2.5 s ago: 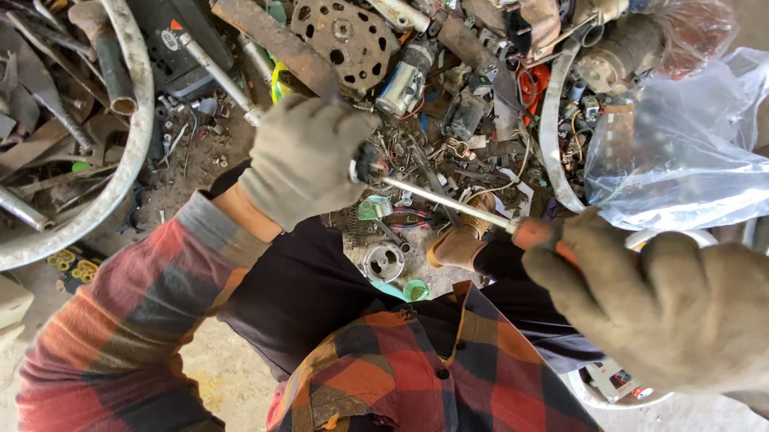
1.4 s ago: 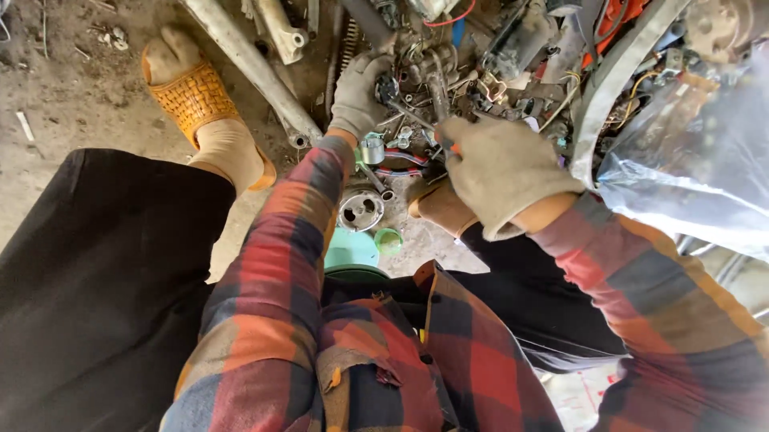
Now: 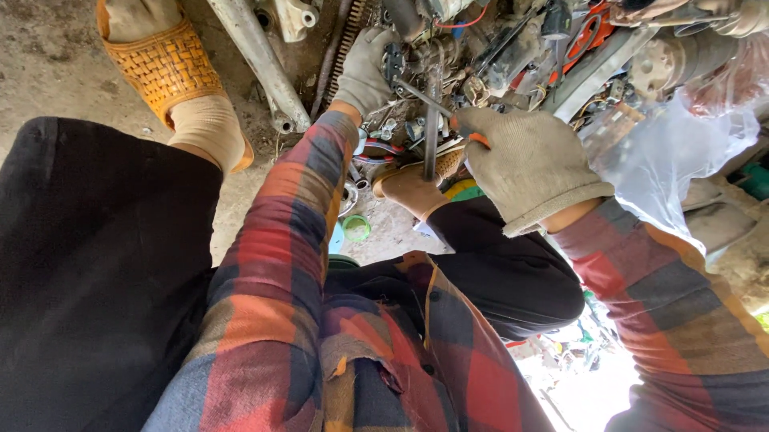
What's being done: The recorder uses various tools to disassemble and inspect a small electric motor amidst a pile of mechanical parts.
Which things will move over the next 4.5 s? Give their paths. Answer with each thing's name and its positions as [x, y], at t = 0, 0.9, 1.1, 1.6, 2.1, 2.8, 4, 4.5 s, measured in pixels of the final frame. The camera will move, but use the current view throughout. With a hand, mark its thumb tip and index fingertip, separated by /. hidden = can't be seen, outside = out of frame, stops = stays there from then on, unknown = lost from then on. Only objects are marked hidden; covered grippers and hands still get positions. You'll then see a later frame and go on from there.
orange and black screwdriver: [451, 116] [448, 119] [450, 123] [449, 125] [440, 126] [443, 119] [438, 113] [433, 111]
right hand: [471, 140]/[465, 125] [467, 149]/[475, 110] [465, 156]/[459, 124] [464, 162]/[458, 131] [457, 160]/[461, 119] [461, 152]/[455, 122] [455, 146]/[447, 119] [460, 149]/[451, 115]

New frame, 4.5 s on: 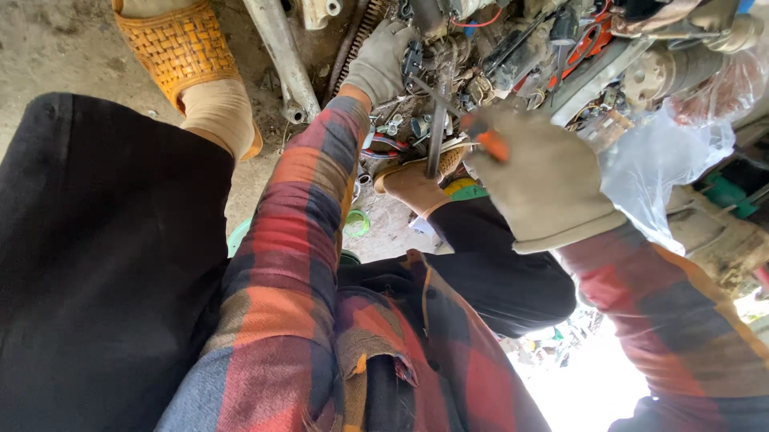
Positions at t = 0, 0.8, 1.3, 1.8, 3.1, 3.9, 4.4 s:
right hand: [487, 158]/[480, 124] [492, 154]/[482, 120] [483, 158]/[477, 132] [482, 160]/[479, 128] [468, 162]/[462, 128] [485, 141]/[493, 106] [472, 155]/[465, 123]

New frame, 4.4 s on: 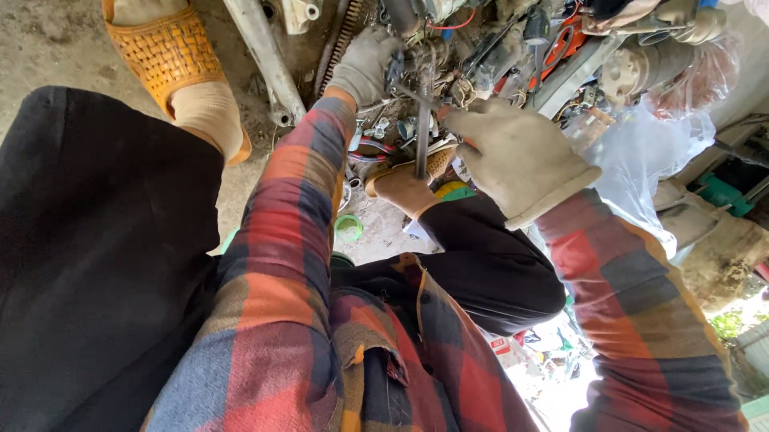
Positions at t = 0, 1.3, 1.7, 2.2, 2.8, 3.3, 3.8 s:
orange and black screwdriver: [443, 114] [440, 99] [446, 102] stops
left hand: [381, 72]/[397, 46] [379, 74]/[395, 38] [376, 72]/[391, 32] [380, 69]/[391, 36] [382, 71]/[393, 37] [377, 68]/[392, 38] [377, 73]/[387, 34]
right hand: [455, 149]/[447, 119] [460, 132]/[458, 108] [470, 132]/[489, 91] [465, 140]/[472, 119] [467, 128]/[475, 116] [462, 143]/[456, 115] [478, 140]/[467, 126]

